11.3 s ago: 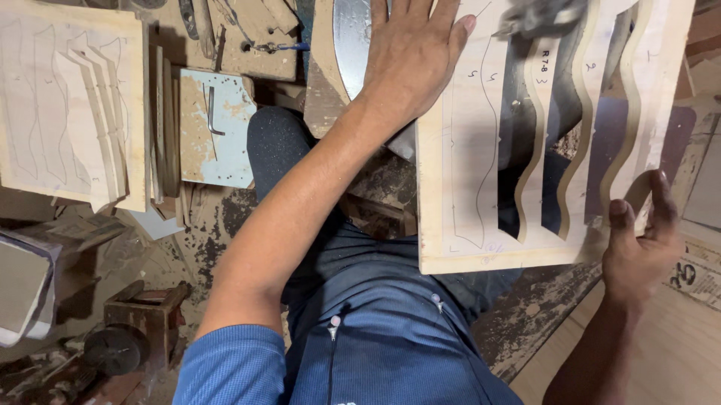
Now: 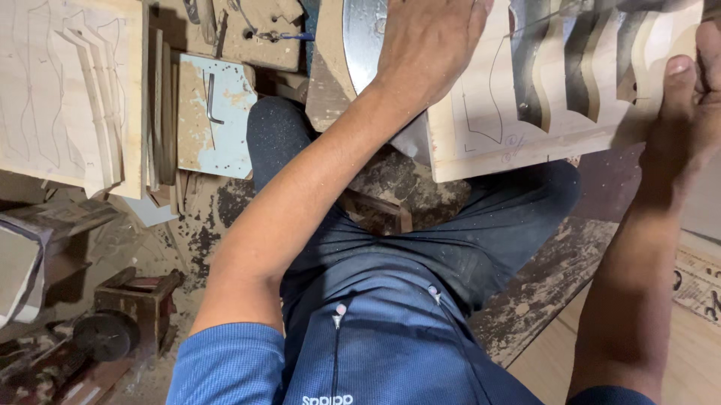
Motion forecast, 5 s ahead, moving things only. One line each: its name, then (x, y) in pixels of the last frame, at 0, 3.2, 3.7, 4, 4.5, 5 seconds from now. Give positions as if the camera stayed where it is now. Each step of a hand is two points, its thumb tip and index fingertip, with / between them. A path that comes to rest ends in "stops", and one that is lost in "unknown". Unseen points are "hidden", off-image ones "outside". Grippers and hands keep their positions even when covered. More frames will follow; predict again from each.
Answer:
plywood board with wavy cutouts: (558, 56) (551, 45) (559, 55) (559, 57) (573, 72) (575, 70)
right hand: (678, 62)/(675, 32) (656, 84)/(680, 50) (661, 92)/(658, 59) (644, 123)/(656, 91) (622, 159)/(647, 134) (622, 157)/(636, 138)

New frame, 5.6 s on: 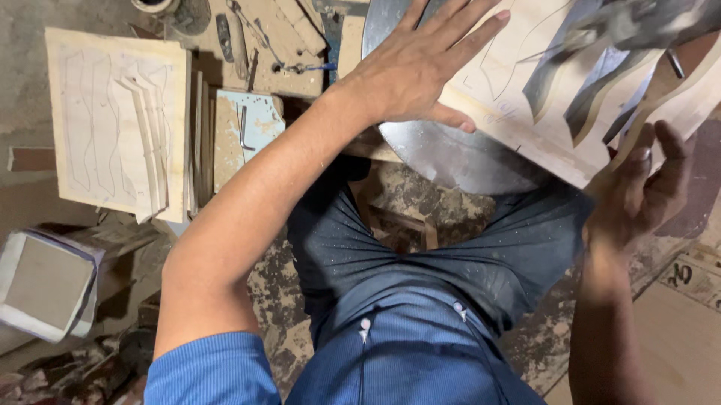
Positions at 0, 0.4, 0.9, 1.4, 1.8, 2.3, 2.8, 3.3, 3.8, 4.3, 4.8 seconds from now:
plywood board with wavy cutouts: (586, 62) (591, 58) (578, 47) (571, 41) (579, 34) (565, 31) (549, 30) (521, 23) (485, 28) (396, 26) (354, 75)
left hand: (465, 133)/(503, 16) (469, 126)/(502, 11) (480, 123)/(495, 2) (487, 117)/outside (490, 112)/outside (502, 108)/outside (501, 103)/(504, 6) (505, 87)/outside unknown
right hand: (645, 150)/(653, 127) (651, 138)/(657, 122) (676, 107)/(682, 88) (685, 85)/(688, 63) (694, 66)/(698, 43) (709, 30)/(711, 2) (653, 46)/outside (503, 84)/(569, 42) (517, 75)/(565, 25) (548, 61)/(562, 23) (552, 40)/(542, 24)

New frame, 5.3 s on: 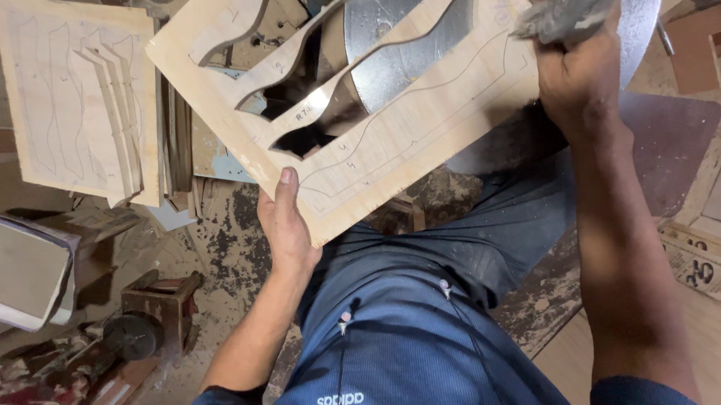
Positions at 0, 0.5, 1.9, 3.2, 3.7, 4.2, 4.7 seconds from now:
plywood board with wavy cutouts: (344, 73) (338, 58) (373, 15) (391, 114) (396, 120) stops
left hand: (286, 171)/(293, 154) (272, 143)/(275, 124) (257, 61)/(272, 45) (269, 161)/(280, 156) (282, 177)/(298, 169) (284, 187)/(301, 177) (282, 179)/(297, 171)
right hand: (547, 35)/(537, 29) (547, 27)/(538, 9) (575, 17)/outside outside (551, 44)/(562, 9) (550, 48)/(558, 18) (551, 54)/(564, 20)

